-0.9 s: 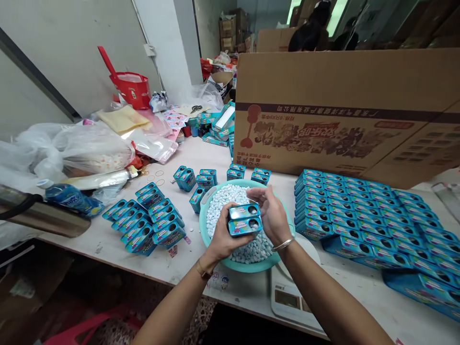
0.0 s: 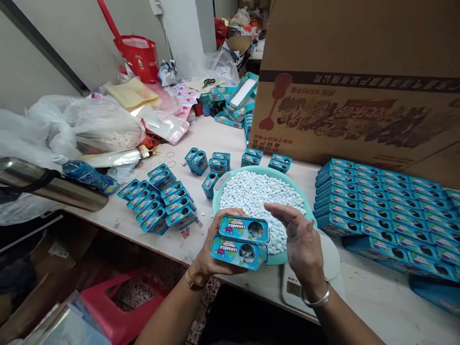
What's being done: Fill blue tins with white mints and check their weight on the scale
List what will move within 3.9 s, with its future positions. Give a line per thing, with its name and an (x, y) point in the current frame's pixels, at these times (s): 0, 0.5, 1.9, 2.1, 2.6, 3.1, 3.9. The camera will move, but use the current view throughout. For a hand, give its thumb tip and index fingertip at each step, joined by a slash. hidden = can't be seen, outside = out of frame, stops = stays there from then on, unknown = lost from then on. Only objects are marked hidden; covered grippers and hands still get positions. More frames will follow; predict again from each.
pair of blue tins: (241, 241) (162, 162) hidden hidden hidden hidden (178, 154)
blue mint tin: hidden hidden hidden hidden outside outside (370, 331)
left hand: (245, 272)/(237, 217) (176, 163)/(156, 144) outside outside outside outside (365, 325)/(380, 332)
right hand: (305, 219)/(270, 207) (289, 226)/(282, 217) outside outside outside outside outside

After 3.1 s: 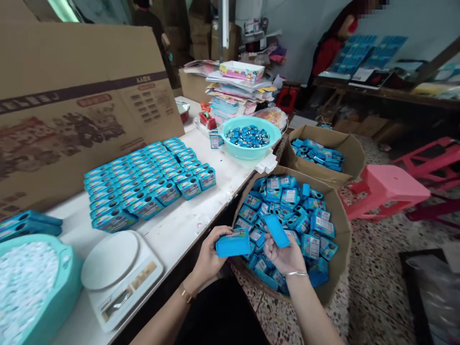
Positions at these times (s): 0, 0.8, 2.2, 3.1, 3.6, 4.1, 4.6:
blue mint tin: (233, 244) (90, 299) outside outside outside outside outside
blue mint tin: (276, 231) (92, 303) outside outside outside outside outside
left hand: (236, 248)/(233, 235) (82, 302)/(99, 289) unknown
right hand: (279, 232)/(269, 235) (115, 309)/(83, 304) unknown

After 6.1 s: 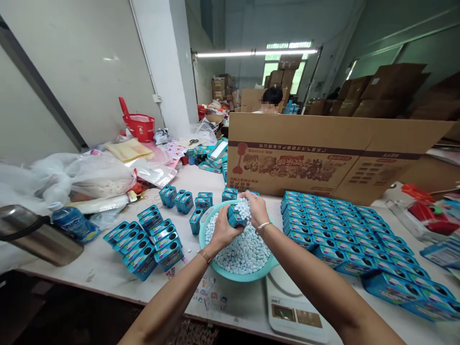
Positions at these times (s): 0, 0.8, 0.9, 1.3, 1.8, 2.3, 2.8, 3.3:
blue mint tin: (238, 211) (239, 211) (237, 209) (240, 213) (239, 212) (226, 236) (224, 221) (239, 219)
blue mint tin: (238, 220) (240, 221) (237, 218) (240, 223) (239, 223) (227, 254) (225, 235) (241, 230)
left hand: (240, 225)/(233, 204) (242, 226)/(234, 206) (242, 225)/(234, 206) (243, 229)/(239, 207) (244, 232)/(235, 209) (236, 259)/(225, 228) (232, 242)/(219, 217) (242, 238)/(234, 213)
right hand: (245, 188)/(242, 195) (244, 184)/(235, 198) (244, 186)/(234, 198) (252, 187)/(242, 199) (255, 189)/(241, 196) (246, 227)/(243, 219) (239, 228)/(240, 230) (253, 192)/(252, 196)

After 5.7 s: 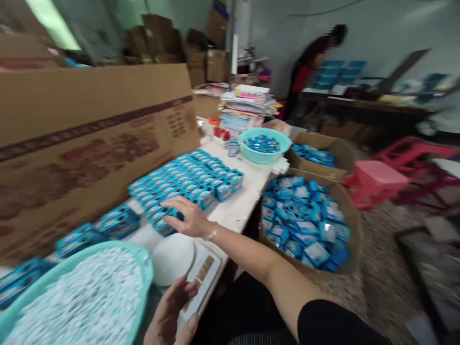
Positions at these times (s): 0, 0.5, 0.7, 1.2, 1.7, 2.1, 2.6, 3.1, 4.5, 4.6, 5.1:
blue mint tin: hidden (290, 227) (288, 222) (285, 214) (280, 221) (275, 235) (213, 284) outside (19, 330) outside (1, 332)
blue mint tin: hidden (313, 212) (313, 212) (304, 192) (317, 213) (322, 228) (229, 311) outside (43, 332) (23, 340) (28, 333)
right hand: (164, 218)/(160, 204) (308, 212)/(318, 208) (305, 191)/(317, 192) (300, 193)/(306, 194) (312, 211)/(309, 215) (319, 222)/(310, 226) (231, 264)/(214, 260) outside (15, 285)/(35, 279) (2, 288)/(24, 281) outside

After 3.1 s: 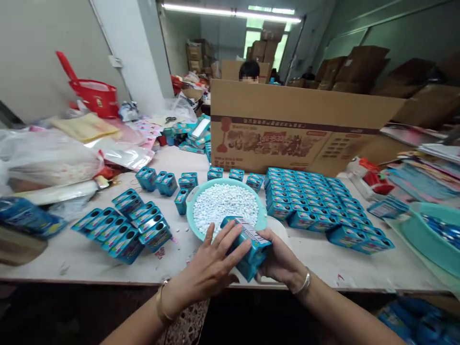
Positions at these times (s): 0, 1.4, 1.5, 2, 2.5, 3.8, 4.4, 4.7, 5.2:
blue mint tin: (250, 240) (222, 191) (219, 187) (221, 186) (223, 190) (226, 189) (226, 191) (228, 194) (214, 196)
blue mint tin: (241, 257) (221, 199) (219, 195) (222, 195) (224, 199) (227, 198) (226, 200) (227, 203) (211, 211)
left hand: (237, 271)/(249, 245) (222, 204)/(217, 184) (223, 202)/(217, 182) (224, 201)/(218, 182) (226, 206)/(221, 184) (229, 203)/(220, 184) (230, 204)/(222, 185) (229, 208)/(225, 191) (219, 217)/(210, 192)
right hand: (251, 234)/(237, 244) (230, 174)/(231, 177) (228, 172)/(230, 175) (229, 165)/(227, 172) (231, 168)/(220, 177) (228, 171)/(230, 172) (229, 167)/(226, 175) (231, 172)/(228, 178) (225, 213)/(227, 204)

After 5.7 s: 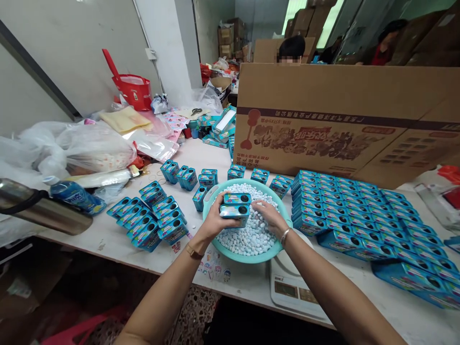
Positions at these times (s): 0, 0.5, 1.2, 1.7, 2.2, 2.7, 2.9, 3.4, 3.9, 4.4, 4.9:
blue mint tin: (236, 199) (246, 193) (249, 193) (251, 201) (251, 211) (219, 224) (114, 232) hidden hidden hidden hidden
blue mint tin: (234, 212) (246, 203) (249, 204) (248, 214) (247, 225) (215, 245) (119, 253) hidden hidden hidden hidden
left hand: (241, 223)/(232, 193) (249, 211)/(244, 187) (253, 214)/(246, 187) (252, 228)/(246, 194) (256, 239)/(249, 205) (214, 264)/(207, 216) (124, 261)/(101, 234) unknown
right hand: (251, 205)/(253, 205) (264, 175)/(263, 176) (268, 177)/(260, 177) (276, 187)/(257, 188) (270, 210)/(263, 194) (278, 218)/(270, 217) (277, 218)/(273, 219) (323, 275)/(317, 269) outside outside outside

